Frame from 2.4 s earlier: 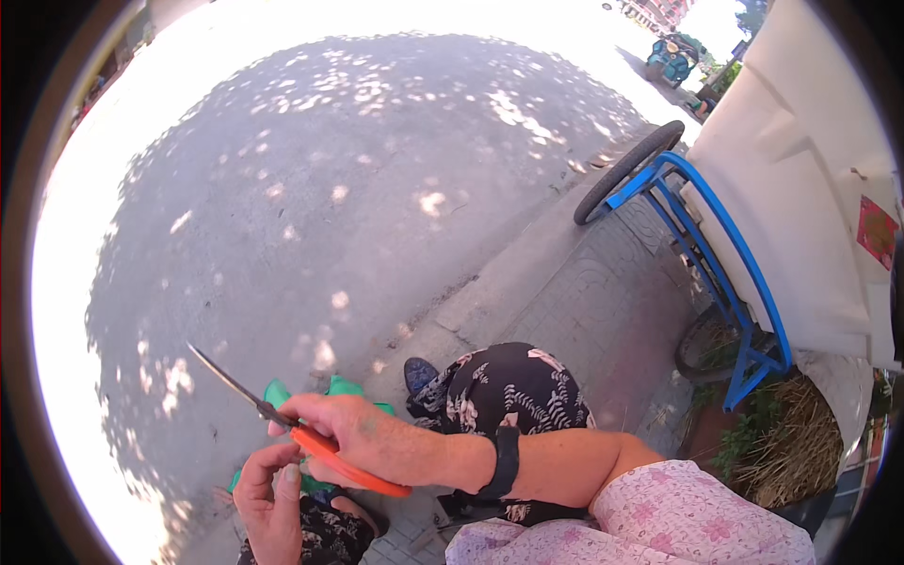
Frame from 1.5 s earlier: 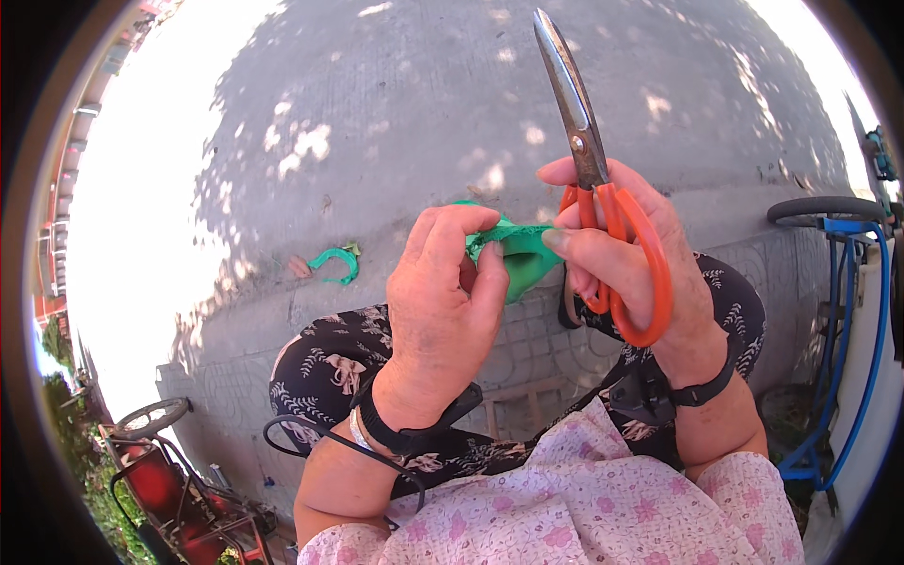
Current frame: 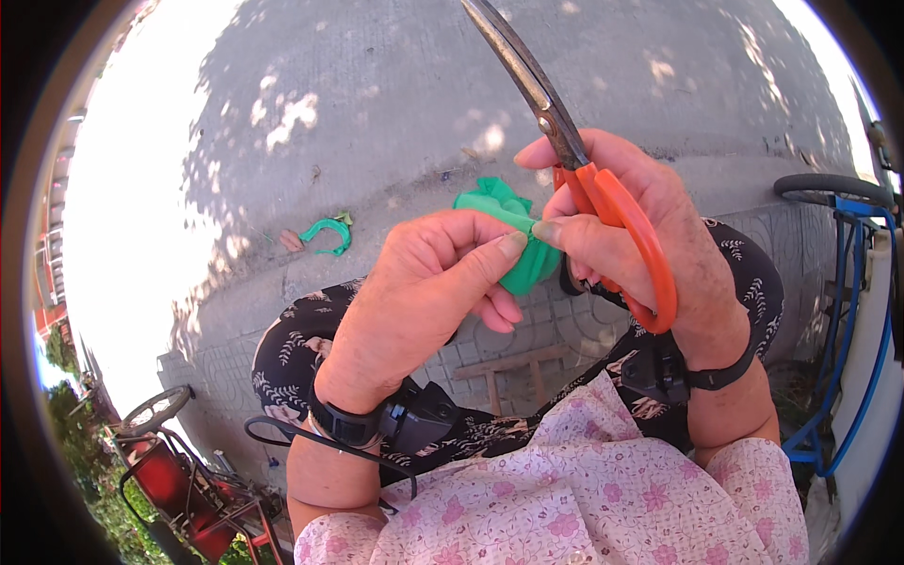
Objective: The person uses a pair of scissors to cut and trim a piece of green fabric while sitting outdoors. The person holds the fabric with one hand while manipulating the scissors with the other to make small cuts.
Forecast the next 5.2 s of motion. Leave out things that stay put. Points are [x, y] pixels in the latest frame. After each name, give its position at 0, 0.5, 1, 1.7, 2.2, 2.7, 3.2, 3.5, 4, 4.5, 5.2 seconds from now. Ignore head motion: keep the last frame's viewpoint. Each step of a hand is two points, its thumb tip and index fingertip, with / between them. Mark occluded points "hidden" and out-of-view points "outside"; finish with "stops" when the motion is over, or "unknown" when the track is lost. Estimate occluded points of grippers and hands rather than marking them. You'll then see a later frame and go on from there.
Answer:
orange-handled scissors: [572, 155] [608, 134] [542, 261] [525, 285] [526, 280] [536, 280] [530, 271] [535, 270] [517, 284] [552, 220] [510, 281]
large piece of green fabric: [514, 237] [501, 229] [415, 203] [399, 203] [412, 194] [410, 201] [414, 199] [398, 197] [405, 180] [431, 181] [397, 181]
left hand: [516, 242]/[525, 251] [475, 210]/[503, 230] [366, 177]/[414, 180] [358, 177]/[395, 179] [387, 192]/[411, 171] [378, 193]/[397, 166] [379, 194]/[389, 159] [365, 188]/[380, 155] [373, 174]/[384, 144] [403, 184]/[408, 148] [363, 177]/[371, 138]
right hand: [559, 226]/[533, 165] [576, 179]/[565, 133] [556, 322]/[521, 283] [543, 350]/[506, 312] [536, 329]/[507, 308] [543, 349]/[521, 303] [531, 360]/[533, 272] [536, 349]/[519, 284] [535, 326]/[497, 312] [542, 291]/[513, 248] [523, 337]/[492, 312]

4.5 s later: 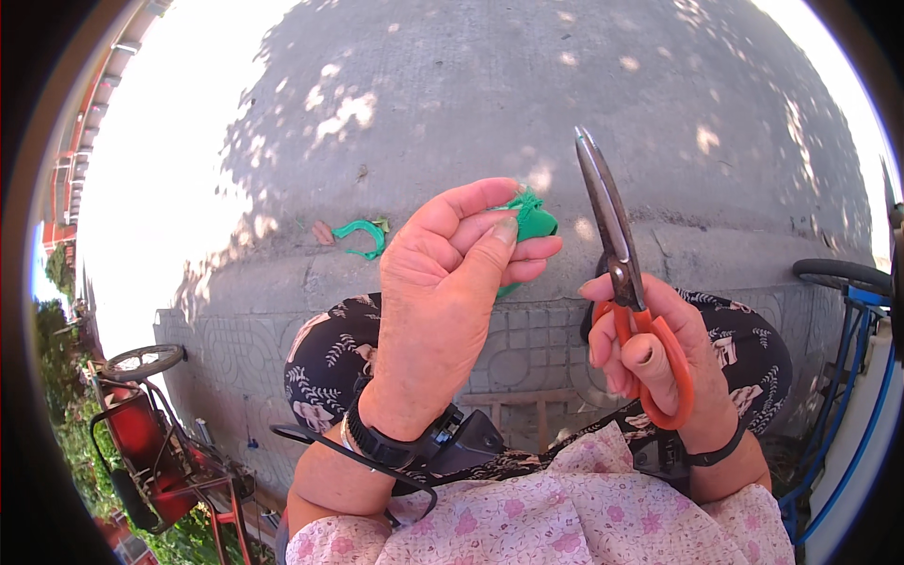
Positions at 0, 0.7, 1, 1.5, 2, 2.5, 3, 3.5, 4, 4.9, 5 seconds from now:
orange-handled scissors: [627, 284] [581, 330] [579, 330] [581, 328] [631, 279] [582, 325] [576, 330] [576, 326] [572, 325] [580, 318] [572, 324]
large piece of green fabric: [528, 223] [498, 215] [498, 210] [510, 210] [508, 222] [498, 210] [505, 206] [511, 206] [509, 206] [498, 205] [501, 204]
left hand: [506, 221]/[508, 185] [470, 204]/[476, 165] [471, 203]/[475, 167] [482, 207]/[484, 169] [477, 212]/[482, 175] [468, 208]/[470, 167] [475, 209]/[475, 167] [478, 209]/[480, 169] [473, 208]/[474, 171] [465, 208]/[466, 171] [464, 208]/[464, 169]
right hand: [615, 346]/[583, 299] [591, 382]/[553, 353] [590, 381]/[552, 352] [565, 393]/[554, 331] [692, 312]/[599, 284] [591, 384]/[552, 344] [586, 386]/[548, 349] [559, 399]/[550, 322] [584, 377]/[543, 339] [570, 398]/[566, 318] [577, 385]/[548, 337]

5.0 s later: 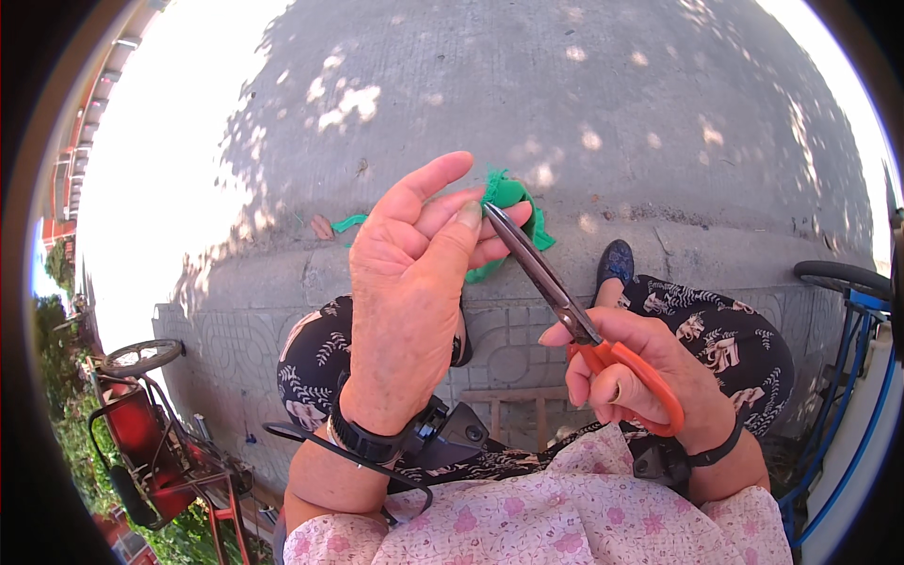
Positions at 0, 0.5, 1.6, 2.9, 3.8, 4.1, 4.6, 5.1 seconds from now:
orange-handled scissors: [581, 325] hidden [574, 325] [581, 322] [579, 326] [622, 278] [628, 246] [654, 233]
large piece of green fabric: [508, 199] [502, 198] [505, 200] [510, 199] [517, 202] [520, 216] [572, 297] [584, 292]
left hand: [471, 203]/[470, 162] [472, 205]/[469, 163] [473, 207]/[473, 167] [472, 204]/[475, 163] [476, 208]/[478, 167] [491, 220]/[490, 176] [563, 293]/[570, 245] [576, 293]/[582, 275]

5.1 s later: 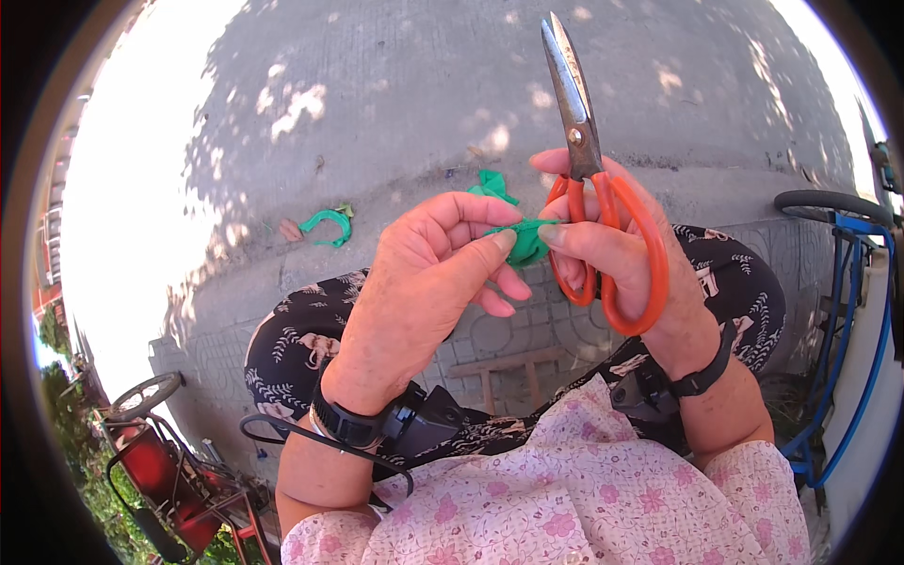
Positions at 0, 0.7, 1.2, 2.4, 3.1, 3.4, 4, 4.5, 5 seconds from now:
orange-handled scissors: [585, 160] [582, 168] [578, 170] [566, 181] [570, 186] [544, 200] [470, 249] [494, 218] [489, 224]
large piece of green fabric: [520, 234] [512, 239] [511, 239] [512, 250] [490, 234] [516, 225] [551, 203] [564, 194] [566, 201]
left hand: [509, 236]/[518, 218] [503, 219]/[504, 235] [513, 239]/[519, 239] [511, 233]/[515, 241] [478, 211]/[488, 239] [500, 232]/[505, 254] [479, 263]/[482, 264] [474, 237]/[472, 259] [479, 258]/[483, 254]
right hand: [561, 232]/[540, 170] [561, 242]/[539, 179] [562, 233]/[538, 186] [561, 241]/[532, 204] [545, 249]/[539, 167] [531, 257]/[529, 183] [490, 271]/[500, 232] [484, 248]/[490, 188] [486, 243]/[499, 212]

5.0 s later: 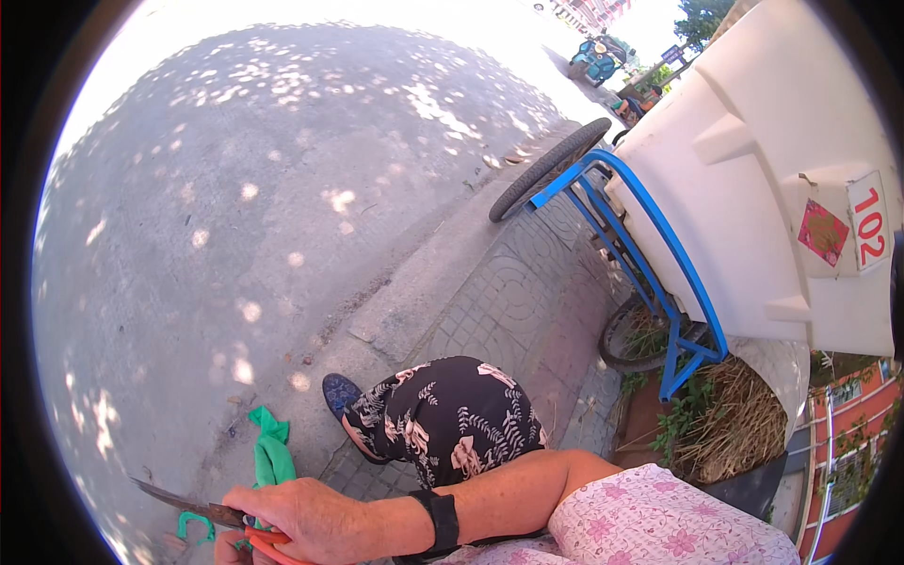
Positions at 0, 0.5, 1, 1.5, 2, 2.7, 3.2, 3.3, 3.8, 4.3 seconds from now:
orange-handled scissors: [243, 521] [242, 526] [242, 522] [242, 501] [250, 424] [251, 405] [266, 367] [268, 362] [254, 418] [264, 485]
large piece of green fabric: [273, 459] [267, 462] [271, 461] [275, 462] [234, 505] [257, 527] [267, 526] [265, 528] [248, 531] [248, 558]
left hand: [259, 541]/[261, 532] [253, 549]/[260, 550] [257, 564]/[260, 562] outside [180, 533]/[185, 523] [282, 527]/[274, 515] [318, 539]/[316, 535] [316, 538]/[313, 535] [269, 517]/[282, 520] [284, 520]/[290, 525]
right hand: [252, 533]/[240, 509] [260, 541]/[246, 518] [257, 536]/[236, 510] [261, 519]/[242, 488] [267, 481]/[237, 445] [258, 451]/[230, 408] [265, 417]/[243, 374] [267, 410]/[244, 366] [278, 461]/[237, 414] [301, 531]/[259, 485]

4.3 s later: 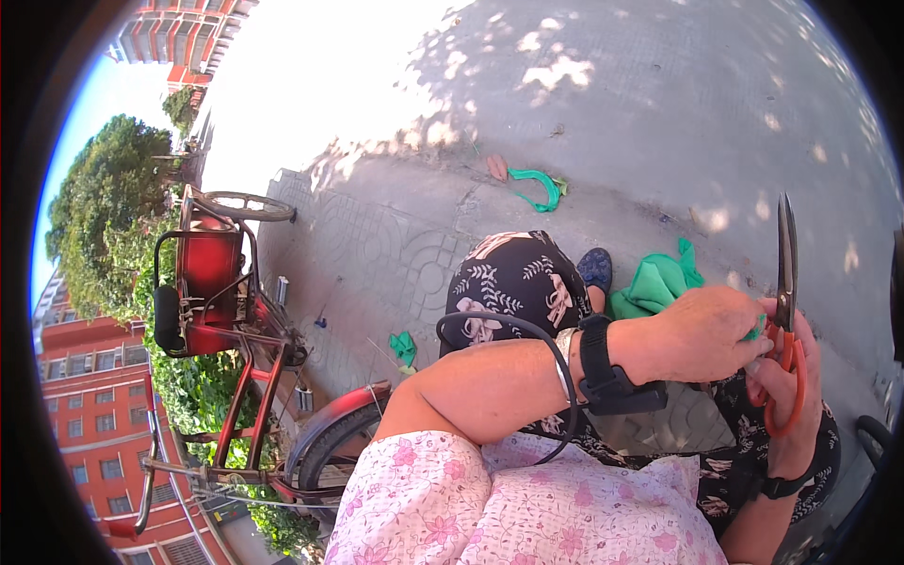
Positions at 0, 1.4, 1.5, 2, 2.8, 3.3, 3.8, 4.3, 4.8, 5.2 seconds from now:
orange-handled scissors: [785, 318] [791, 296] [783, 307] [787, 301] [797, 298] [792, 305] [811, 305] [797, 308] [803, 300] [794, 310]
large piece of green fabric: [661, 287] [658, 285] [658, 283] [699, 342] [742, 323] [754, 317] [747, 335] [750, 338] [752, 337] [749, 318]
left hand: [758, 341]/[736, 341] [773, 267]/[767, 278] [771, 266]/[764, 281] [775, 270]/[769, 292] [755, 308]/[746, 314] [738, 289]/[738, 240] [740, 324]/[752, 316] [765, 291]/[759, 304] [751, 338]/[756, 315] [732, 329]/[718, 342]
right hand: [758, 363]/[762, 303] [770, 321]/[773, 278] [757, 334]/[752, 292] [758, 328]/[761, 281] [765, 324]/[770, 289] [763, 341]/[773, 296] [775, 347]/[781, 298] [763, 351]/[770, 303] [770, 345]/[779, 294] [768, 344]/[770, 300]

